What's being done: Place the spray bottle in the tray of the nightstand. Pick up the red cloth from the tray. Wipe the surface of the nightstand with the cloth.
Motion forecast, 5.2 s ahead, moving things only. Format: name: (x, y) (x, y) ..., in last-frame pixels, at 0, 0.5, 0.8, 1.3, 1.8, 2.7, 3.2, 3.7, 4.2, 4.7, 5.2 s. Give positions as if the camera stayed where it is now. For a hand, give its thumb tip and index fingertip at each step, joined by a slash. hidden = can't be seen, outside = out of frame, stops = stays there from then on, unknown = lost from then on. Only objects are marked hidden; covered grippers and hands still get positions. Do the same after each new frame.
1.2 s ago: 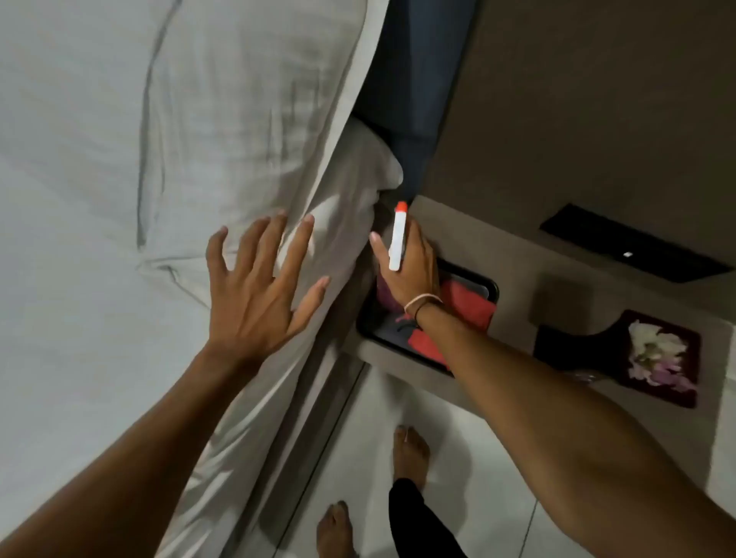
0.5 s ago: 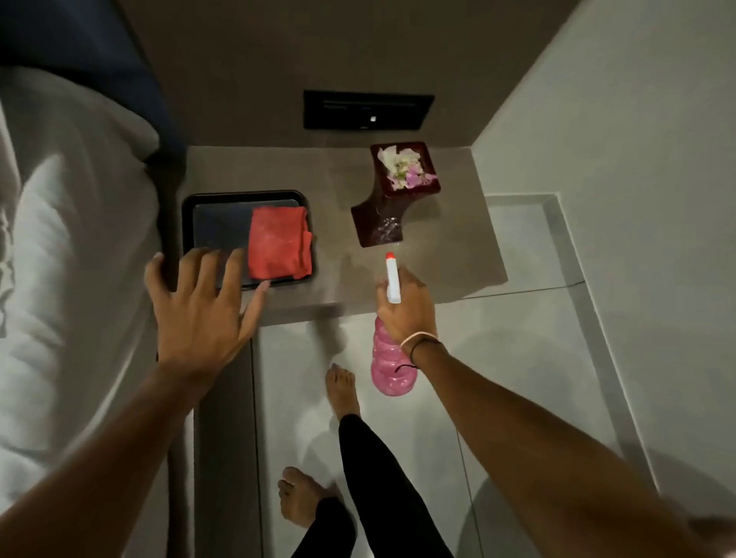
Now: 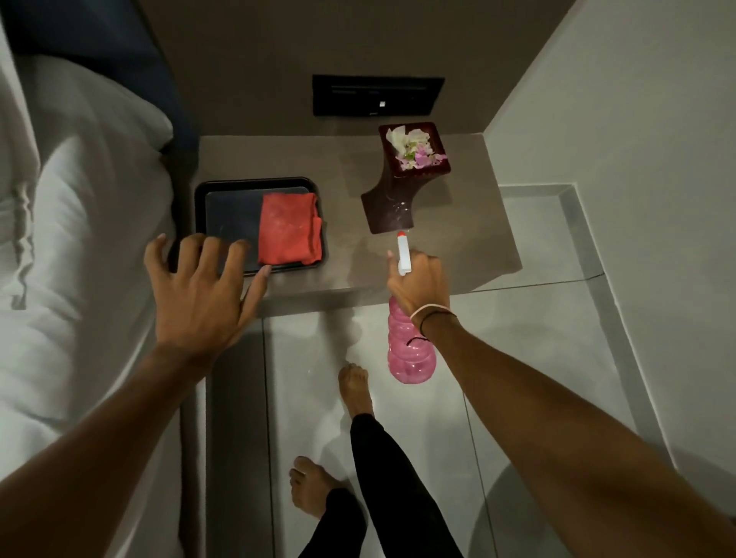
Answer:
pink spray bottle: (409, 320) (267, 228) (185, 193) (199, 162) stops
red cloth: (290, 229) (290, 229) (290, 229) (290, 229) (290, 229) (398, 294) (431, 259) (447, 199) (415, 238) (386, 237) (438, 246)
dark red flower vase: (401, 181) (401, 181) (401, 181) (401, 181) (401, 181) (401, 181) (401, 181) (398, 165) (393, 166) stops
left hand: (261, 269)/(227, 251) (152, 240)/(101, 215) (140, 226)/(80, 187) (232, 262)/(183, 226) (292, 236)/(261, 203) (374, 197)/(348, 155) (433, 173)/(427, 121) (432, 124)/(431, 98) (428, 122)/(428, 100) stops
right hand: (391, 250)/(399, 269) (234, 184)/(258, 180) (154, 169)/(180, 150) (280, 221)/(283, 191) (288, 223)/(298, 190) (403, 299)/(399, 293) (437, 261)/(435, 256) (428, 207)/(453, 187) (401, 259)/(410, 223) (359, 262)/(367, 220) (394, 240)/(439, 231)

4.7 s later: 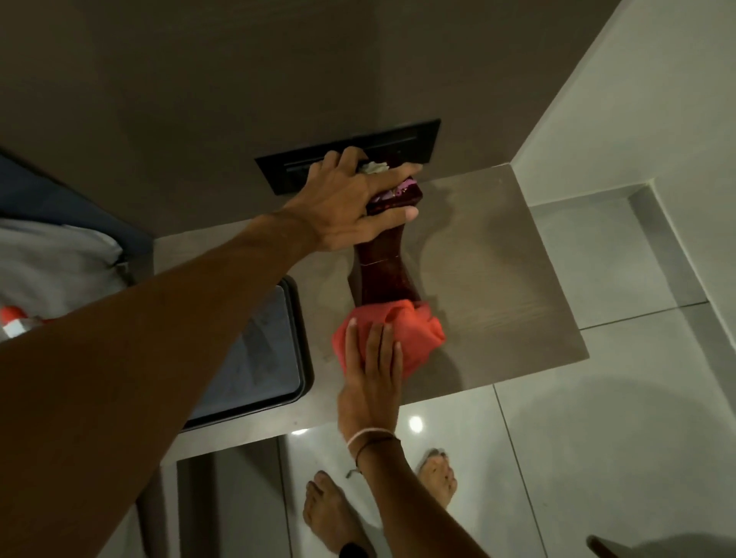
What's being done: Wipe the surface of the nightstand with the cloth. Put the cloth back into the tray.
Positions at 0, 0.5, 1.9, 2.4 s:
red cloth: (389, 337) (458, 345) (392, 410) (286, 375)
dark red flower vase: (383, 244) (385, 249) (406, 263) (406, 263)
left hand: (408, 211)/(415, 165) (406, 216)/(413, 166) (427, 296)/(428, 216) (288, 400)/(284, 348)
right hand: (353, 383)/(357, 327) (396, 349)/(459, 326) (410, 365)/(391, 358) (312, 384)/(303, 342)

